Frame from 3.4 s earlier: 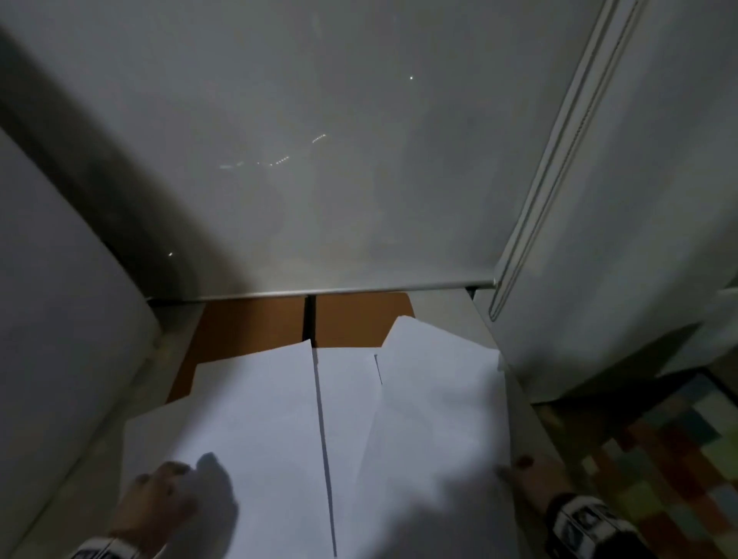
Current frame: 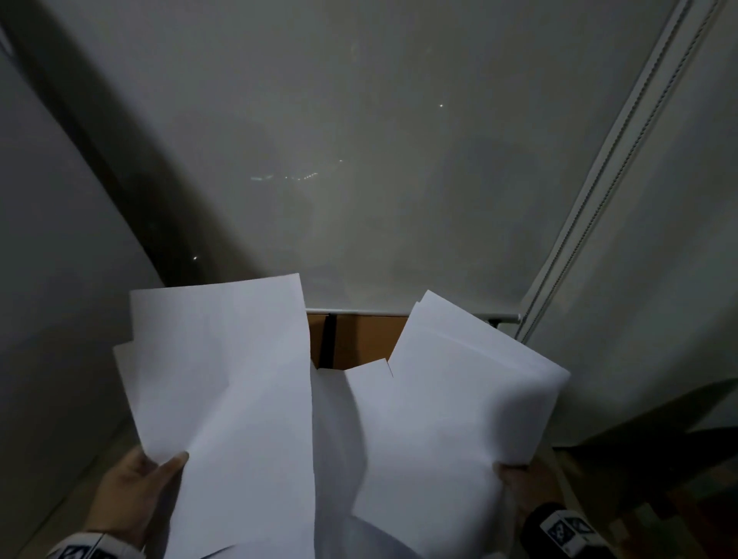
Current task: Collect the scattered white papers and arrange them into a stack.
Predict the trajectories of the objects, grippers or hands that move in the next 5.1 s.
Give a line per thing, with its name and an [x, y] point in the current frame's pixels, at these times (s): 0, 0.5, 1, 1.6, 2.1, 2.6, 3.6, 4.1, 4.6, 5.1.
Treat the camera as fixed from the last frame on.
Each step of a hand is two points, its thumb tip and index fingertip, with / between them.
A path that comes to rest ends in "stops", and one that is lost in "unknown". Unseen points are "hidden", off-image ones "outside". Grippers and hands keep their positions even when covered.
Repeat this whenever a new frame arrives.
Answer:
stack of white papers: [228, 415] [223, 371] [216, 320] [381, 404] [395, 416] [386, 423] [384, 360] [370, 342] [370, 378] [363, 383]
bunch of white sheets: [455, 421] [468, 402] [480, 384] [485, 394] [501, 390] hidden hidden hidden hidden hidden

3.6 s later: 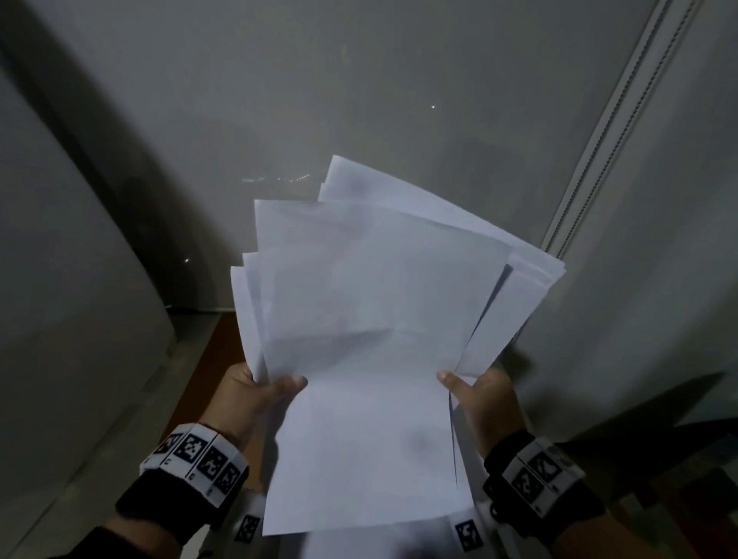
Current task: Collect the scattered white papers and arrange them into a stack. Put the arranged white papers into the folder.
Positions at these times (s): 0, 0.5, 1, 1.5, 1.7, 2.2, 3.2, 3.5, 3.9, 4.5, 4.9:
stack of white papers: [375, 357] [361, 340] [361, 376] [354, 382] [353, 389] [450, 378] [477, 421] [483, 416] [476, 426] [388, 432] [375, 420]
bunch of white sheets: [375, 544] [375, 544] [375, 544] [375, 544] [375, 544] [375, 544] [375, 544] [373, 478] [377, 472] [371, 386] [324, 357]
left hand: [310, 386]/[309, 370] [311, 385]/[304, 371] [320, 429]/[317, 396] [312, 424]/[309, 408] [312, 435]/[302, 436] [323, 447]/[335, 442] [302, 516]/[295, 523] [318, 508]/[286, 490] [292, 502]/[296, 484] [324, 476]/[319, 461] [276, 434]/[301, 449]
right hand: [439, 371]/[452, 380] [426, 370]/[421, 356] [400, 400]/[405, 389] [393, 408]/[397, 396] [390, 422]/[398, 414] [486, 410]/[490, 408] [509, 459]/[517, 456] [516, 458]/[524, 452] [511, 465]/[515, 463] [421, 466]/[423, 439] [408, 481]/[412, 434]

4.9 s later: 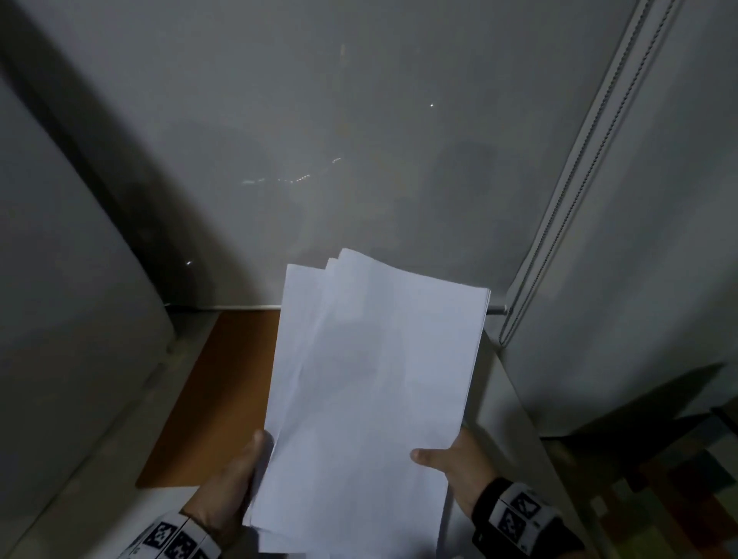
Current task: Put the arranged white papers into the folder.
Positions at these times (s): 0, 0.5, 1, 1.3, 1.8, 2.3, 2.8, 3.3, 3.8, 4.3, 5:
stack of white papers: [369, 409] [352, 389] [336, 408] [334, 442] [214, 395] [200, 408] [196, 408] [181, 410] [182, 411] [219, 401] [278, 359]
bunch of white sheets: hidden [380, 533] [380, 533] [380, 533] [380, 533] [382, 482] [376, 482] [370, 483] [367, 477] [373, 478] [429, 318]
left hand: [272, 424]/[296, 439] [299, 448]/[291, 441] [297, 459]/[284, 421] [311, 488]/[283, 445] [200, 459]/[192, 461] [181, 476]/[172, 472] [174, 475]/[163, 474] [160, 472]/[145, 477] [162, 478]/[147, 472] [182, 459]/[170, 476] [233, 396]/[224, 398]
right hand: [400, 467]/[405, 424] [398, 438]/[408, 420] [397, 436]/[396, 430] [385, 464]/[384, 455] [448, 494]/[508, 473] [420, 521]/[481, 485] [411, 530]/[456, 506] [433, 521]/[445, 496] [398, 516]/[458, 492] [427, 494]/[432, 465] [476, 348]/[486, 332]

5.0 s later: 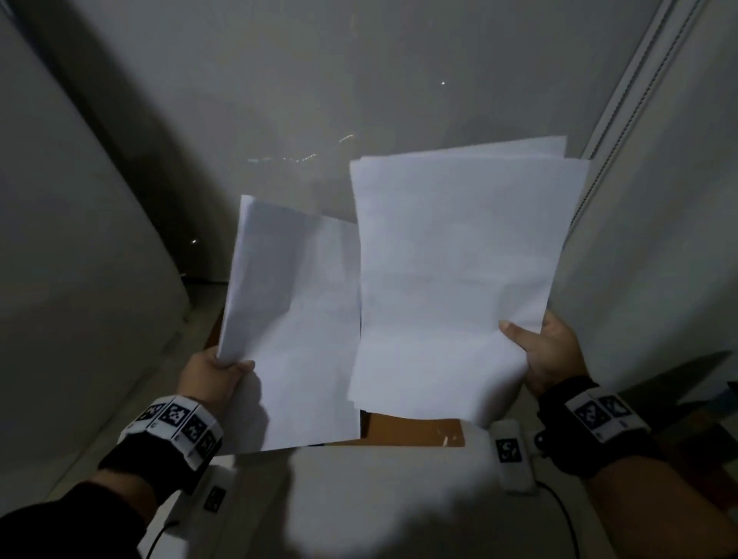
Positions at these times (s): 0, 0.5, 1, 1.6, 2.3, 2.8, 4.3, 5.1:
stack of white papers: [294, 328] [373, 317] [373, 310] [356, 428] [358, 416] [357, 423] [367, 401] [367, 394]
left hand: [251, 362]/[242, 364] [294, 357]/[310, 350] [333, 361]/[330, 341] unknown
right hand: [492, 321]/[503, 305] [427, 359]/[436, 328] [424, 365]/[430, 344] [409, 450]/[417, 436] [400, 443]/[418, 415] [435, 371]/[449, 318] [406, 435]/[417, 432] [403, 463]/[413, 449]

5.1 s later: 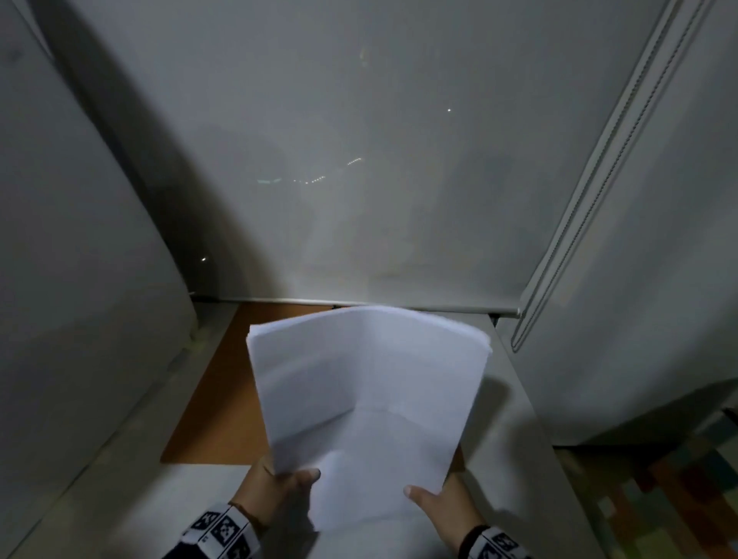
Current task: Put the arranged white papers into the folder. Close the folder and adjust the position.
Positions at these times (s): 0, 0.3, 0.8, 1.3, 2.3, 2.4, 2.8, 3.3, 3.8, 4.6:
brown folder with black spine: [228, 392] [228, 392] [325, 391] [321, 443] [346, 426] [376, 425] [413, 466] [396, 459] [366, 396] [365, 376]
stack of white papers: [367, 415] [367, 356] [400, 353] [390, 439] [398, 461] [414, 461] hidden hidden hidden hidden
left hand: [324, 479]/[316, 452] [321, 387]/[312, 396] [240, 401]/[195, 379] [208, 462]/[173, 422] [334, 393]/[339, 359] [370, 391]/[375, 379] [366, 503]/[386, 465] [336, 503]/[317, 440] [308, 422]/[300, 383] [311, 399]/[303, 366]
right hand: [401, 487]/[411, 473] [415, 435]/[412, 420] [445, 414]/[442, 407] [441, 498]/[441, 479] [429, 527]/[433, 476] [425, 532]/[428, 485] [483, 510]/[487, 522] [454, 524]/[454, 481] [423, 429]/[412, 420] [420, 407]/[413, 392]

